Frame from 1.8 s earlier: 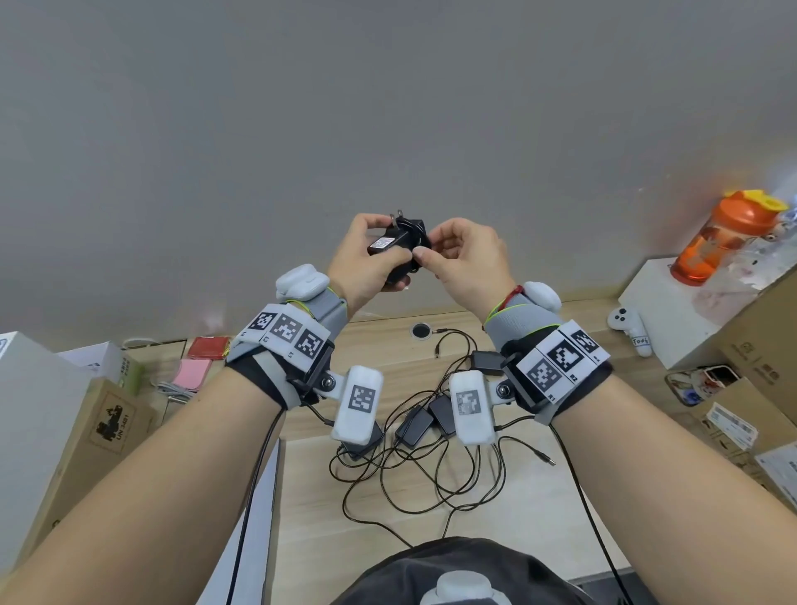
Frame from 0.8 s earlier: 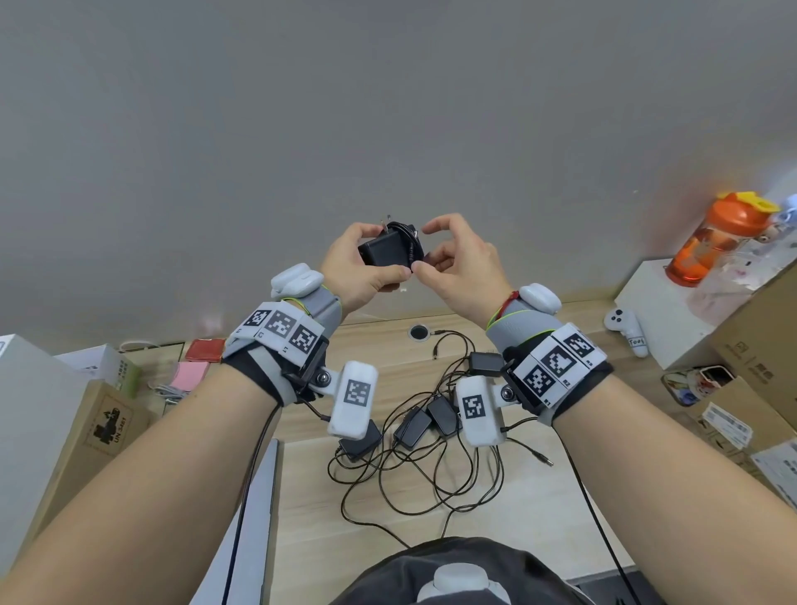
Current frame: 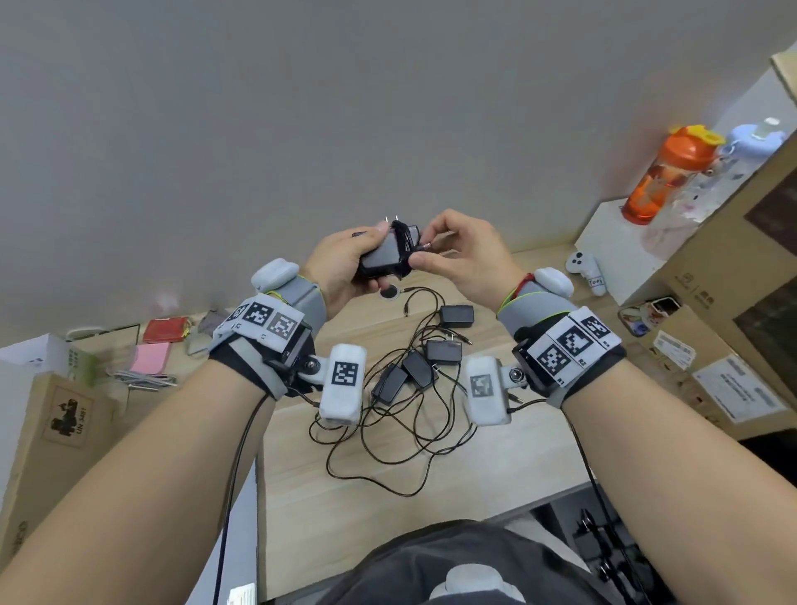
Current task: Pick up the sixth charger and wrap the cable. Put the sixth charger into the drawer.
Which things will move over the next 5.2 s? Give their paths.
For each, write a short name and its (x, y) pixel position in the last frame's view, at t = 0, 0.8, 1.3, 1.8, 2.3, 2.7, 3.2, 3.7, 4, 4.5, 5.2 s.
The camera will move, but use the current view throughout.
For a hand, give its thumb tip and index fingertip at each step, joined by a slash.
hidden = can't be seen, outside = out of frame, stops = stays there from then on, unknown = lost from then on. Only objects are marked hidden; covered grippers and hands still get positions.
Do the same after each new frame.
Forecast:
black charger with cable (sixth): (389, 252) (528, 329) (646, 406) (705, 498) (681, 540) (663, 548) (668, 527) (661, 527) (669, 529) (672, 526) hidden
left hand: (389, 225)/(399, 242) (574, 352)/(556, 328) (684, 438)/(650, 413) (757, 531)/(715, 494) (684, 564)/(660, 517) (663, 569)/(652, 533) (629, 549)/(628, 542) (637, 552)/(627, 525) (641, 559)/(630, 535) (640, 553)/(641, 544) (630, 500)/(639, 501)
right hand: (409, 262)/(428, 250) (550, 318)/(567, 320) (666, 414)/(669, 397) (716, 485)/(732, 485) (683, 541)/(678, 530) (673, 549)/(679, 538) (681, 523)/(686, 518) (671, 523)/(688, 524) (660, 533)/(683, 523) (673, 541)/(690, 527) (653, 496)/(652, 496)

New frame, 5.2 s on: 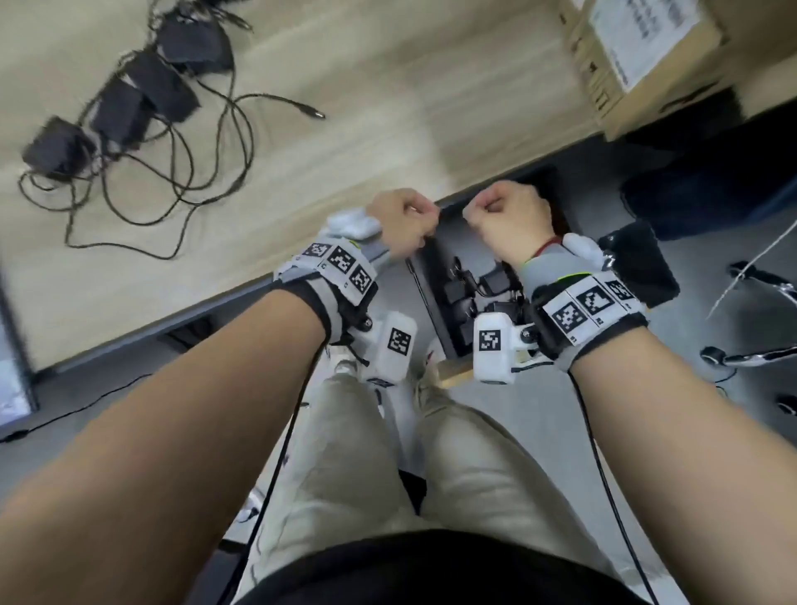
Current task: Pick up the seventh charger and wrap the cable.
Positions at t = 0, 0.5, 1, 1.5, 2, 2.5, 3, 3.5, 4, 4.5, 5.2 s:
black charger with cable (seventh): (162, 85) (162, 85) (161, 88) (184, 84) outside hidden outside outside outside outside outside
left hand: (431, 219)/(438, 218) (150, 99)/(141, 90) (72, 86)/(83, 76) (62, 79)/(76, 64) outside unknown
right hand: (469, 211)/(468, 212) (207, 78)/(214, 86) (96, 62)/(107, 59) (104, 86)/(164, 63) outside unknown

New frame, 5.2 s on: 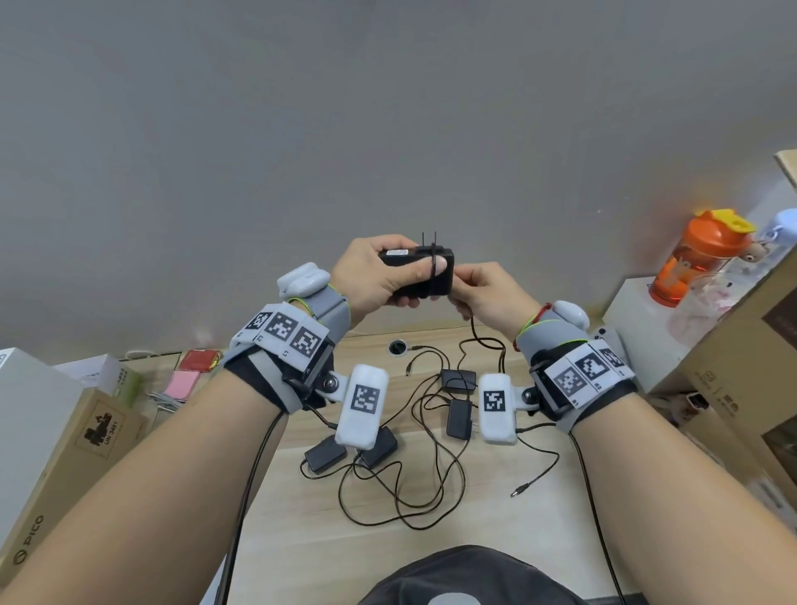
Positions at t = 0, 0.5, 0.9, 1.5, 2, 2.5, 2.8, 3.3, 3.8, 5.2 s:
black charger with cable (seventh): (418, 271) (389, 272) (409, 290) (415, 250) (389, 274) (420, 289) (414, 259) (381, 265) (410, 297) (386, 262)
left hand: (438, 263)/(426, 264) (412, 264)/(390, 267) (430, 293)/(414, 284) (434, 245)/(417, 246) (412, 272)/(391, 267) (441, 298)/(422, 288) (434, 256)/(418, 256) (404, 260)/(382, 258) (421, 307)/(413, 293) (405, 250)/(387, 236)
right hand: (438, 272)/(442, 302) (411, 296)/(413, 317) (425, 263)/(436, 270) (432, 262)/(430, 284) (410, 274)/(414, 289) (433, 248)/(440, 261) (432, 253)/(434, 281) (403, 284)/(404, 301) (425, 262)/(431, 265) (408, 270)/(402, 262)

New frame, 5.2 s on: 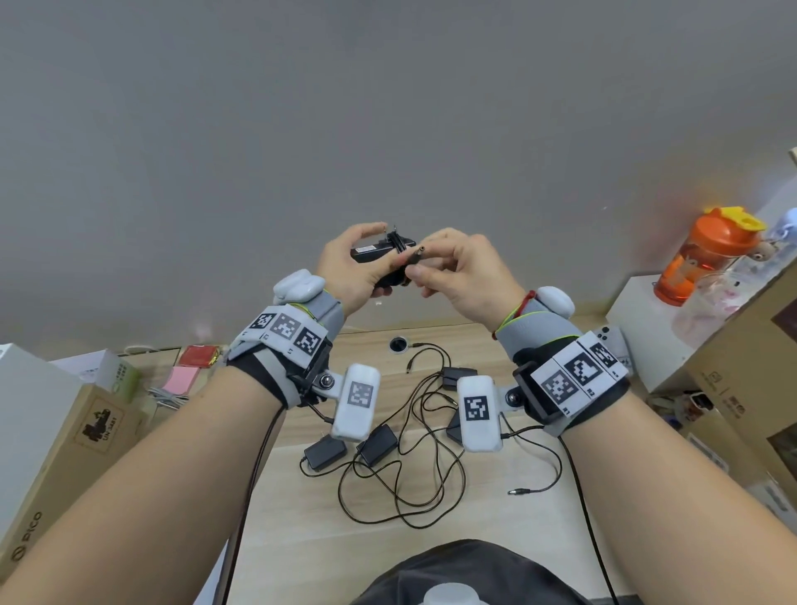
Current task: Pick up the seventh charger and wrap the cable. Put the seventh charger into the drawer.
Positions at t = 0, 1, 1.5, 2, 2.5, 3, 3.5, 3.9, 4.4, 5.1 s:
black charger with cable (seventh): (387, 259) (402, 256) (394, 268) (411, 283) (429, 318) (481, 407) (527, 470) outside outside outside
left hand: (407, 248)/(388, 233) (405, 248)/(400, 239) (392, 244)/(396, 260) (436, 287)/(425, 282) (455, 342)/(436, 314) (495, 436)/(489, 405) (549, 504)/(528, 459) outside/(628, 599) outside outside
right hand: (409, 269)/(403, 260) (416, 252)/(429, 245) (421, 251)/(412, 237) (436, 247)/(441, 245) (448, 290)/(461, 291) (506, 388)/(512, 397) (540, 454)/(539, 463) outside/(659, 602) outside outside/(586, 597)

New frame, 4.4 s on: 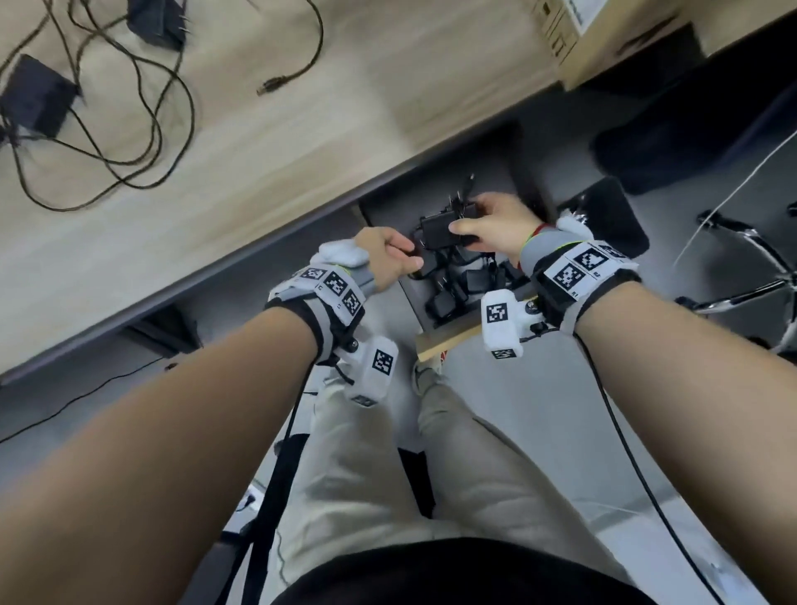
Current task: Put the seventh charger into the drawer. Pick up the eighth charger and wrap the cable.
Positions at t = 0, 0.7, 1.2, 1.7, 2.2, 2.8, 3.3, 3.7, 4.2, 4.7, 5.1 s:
black charger with cable (seventh): (446, 227) (410, 224) (416, 240) (420, 236) (420, 236) hidden hidden hidden hidden hidden hidden
left hand: (416, 265)/(410, 258) (393, 265)/(395, 251) (394, 261)/(396, 249) (421, 253)/(418, 247) (290, 170)/(281, 166) outside outside outside unknown
right hand: (445, 230)/(455, 215) (408, 220)/(421, 206) (419, 237)/(430, 218) (436, 239)/(436, 237) (338, 144)/(336, 147) (15, 86)/(13, 92) outside outside unknown

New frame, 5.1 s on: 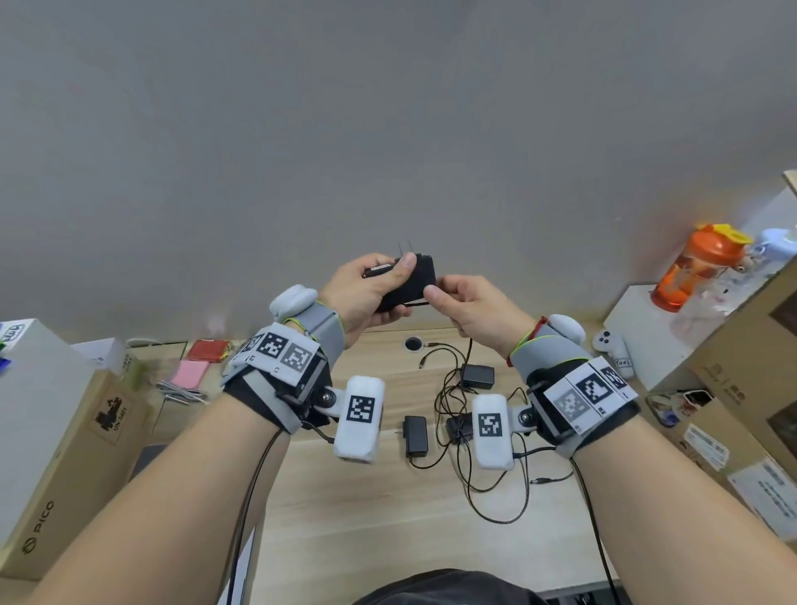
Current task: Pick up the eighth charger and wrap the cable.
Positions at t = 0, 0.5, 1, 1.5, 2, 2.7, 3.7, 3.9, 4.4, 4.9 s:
black charger with cable (eighth): (403, 281) (392, 276) (403, 296) (410, 273) (376, 268) (412, 286) (396, 266) (406, 258) (378, 244) (394, 276)
left hand: (412, 256)/(408, 272) (409, 258)/(394, 267) (422, 299)/(411, 291) (426, 265)/(416, 266) (393, 263)/(378, 260) (422, 291)/(415, 277) (411, 277)/(403, 263) (420, 266)/(411, 253) (398, 244)/(380, 239) (410, 286)/(398, 273)
right hand: (428, 287)/(419, 294) (426, 296)/(429, 312) (429, 268)/(441, 268) (431, 273)/(431, 296) (404, 284)/(402, 300) (427, 255)/(435, 269) (431, 230)/(433, 240) (432, 235)/(437, 256) (400, 276)/(397, 290) (417, 249)/(427, 255)

